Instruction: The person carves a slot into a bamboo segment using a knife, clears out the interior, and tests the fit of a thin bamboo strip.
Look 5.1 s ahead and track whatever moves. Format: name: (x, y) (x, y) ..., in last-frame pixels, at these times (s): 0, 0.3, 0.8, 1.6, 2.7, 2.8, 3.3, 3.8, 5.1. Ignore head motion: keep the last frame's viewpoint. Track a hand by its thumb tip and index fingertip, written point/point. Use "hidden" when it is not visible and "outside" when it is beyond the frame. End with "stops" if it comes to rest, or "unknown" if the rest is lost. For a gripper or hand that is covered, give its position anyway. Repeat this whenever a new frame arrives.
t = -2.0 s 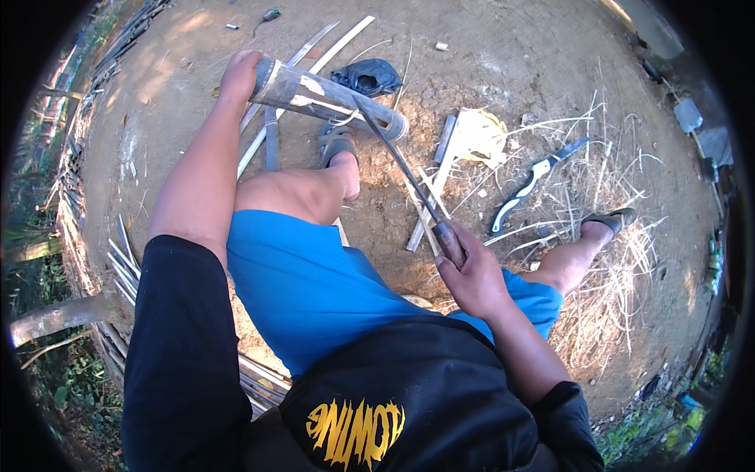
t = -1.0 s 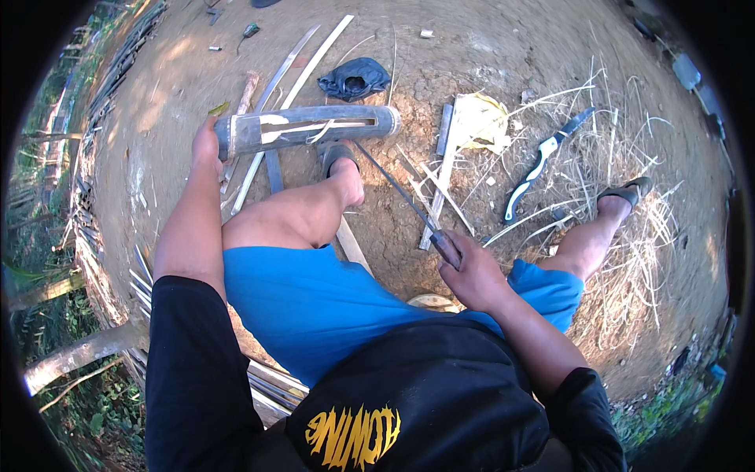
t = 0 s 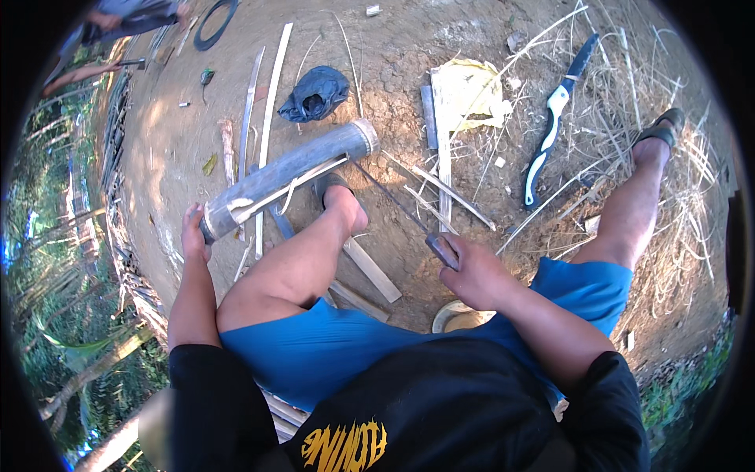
slotted bamboo segment: (289, 177) (285, 180) (282, 185) (285, 166) (317, 133) (324, 135) (325, 160) (309, 171) (285, 161)
long knife with brown handle: (409, 215) (410, 217) (427, 213) (434, 225) (463, 246) (470, 252) (449, 281) (425, 311) (412, 201)
left hand: (199, 206)/(198, 201) (196, 210)/(198, 205) (191, 212)/(195, 207) (187, 184)/(184, 179) (289, 53)/(259, 18) (300, 57)/(257, 22) (307, 85)/(248, 57) (269, 117)/(227, 94) (190, 164)/(212, 163)
right hand: (445, 272)/(447, 248) (445, 278)/(444, 249) (466, 274)/(458, 243) (472, 282)/(462, 248) (505, 334)/(511, 291) (504, 338)/(511, 295) (480, 353)/(483, 332) (464, 360)/(467, 357) (443, 268)/(454, 250)

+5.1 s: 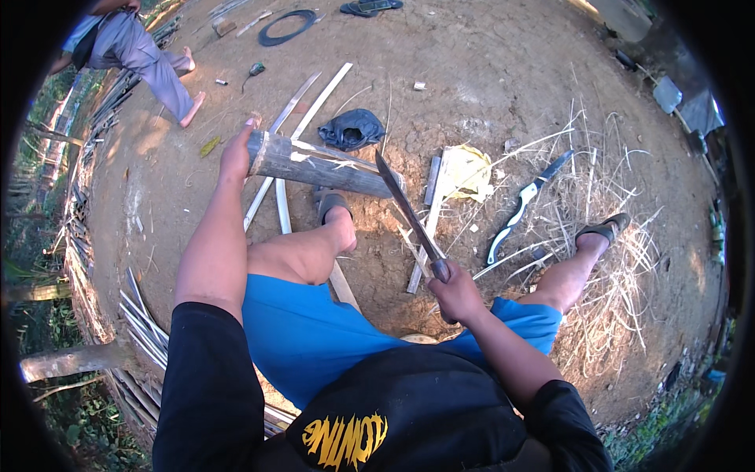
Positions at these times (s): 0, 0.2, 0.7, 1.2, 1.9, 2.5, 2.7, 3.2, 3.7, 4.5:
slotted bamboo segment: (321, 165) (320, 165) (332, 161) (327, 163) (335, 159) (337, 156) (337, 156) (336, 159) (344, 154) (348, 157)
long knife with brown handle: (418, 227) (418, 222) (433, 231) (429, 238) (429, 240) (422, 228) (423, 224) (419, 234) (414, 228) (413, 234)
left hand: (249, 122)/(258, 135) (250, 121)/(256, 129) (282, 107)/(279, 104) (276, 119)/(275, 106) (299, 113)/(295, 99) (312, 109)/(306, 91) (314, 105)/(307, 88) (307, 104)/(301, 91) (336, 100)/(324, 77) (345, 97)/(327, 75)
right hand: (430, 281)/(437, 273) (429, 274)/(436, 266) (443, 282)/(451, 274) (459, 284)/(465, 274) (457, 294)/(457, 262) (454, 272)/(451, 242) (459, 269)/(454, 239) (450, 291)/(452, 280) (447, 284)/(456, 283) (441, 291)/(443, 264)

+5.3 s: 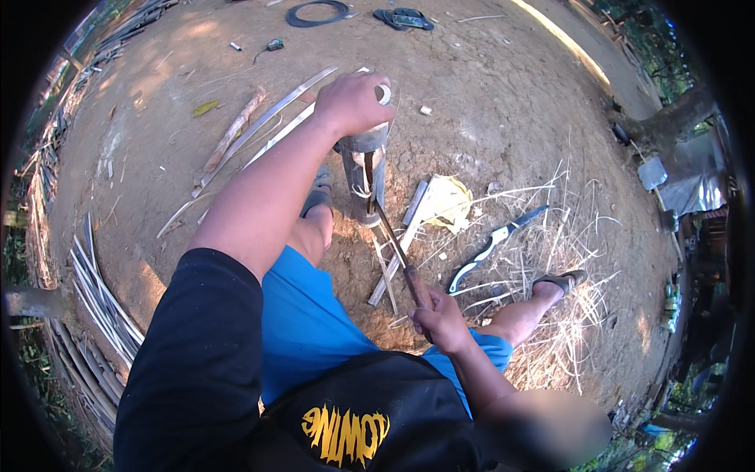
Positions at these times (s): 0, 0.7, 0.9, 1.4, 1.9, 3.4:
long knife with brown handle: (398, 248) (394, 246) (392, 241) (403, 229) (430, 285) (428, 252)
short thin bamboo strip: (386, 275) (386, 275) (386, 275) (386, 275) (386, 275) (371, 242)
left hand: (388, 110)/(382, 80) (378, 108)/(369, 83) (370, 108)/(361, 81) (396, 108)/(390, 82) (389, 94)/(376, 80) (372, 91)/(357, 76)
right hand: (411, 313)/(414, 308) (410, 308)/(415, 283) (410, 308)/(415, 285) (411, 307)/(414, 267) (429, 336)/(442, 303) (370, 275)/(368, 267)

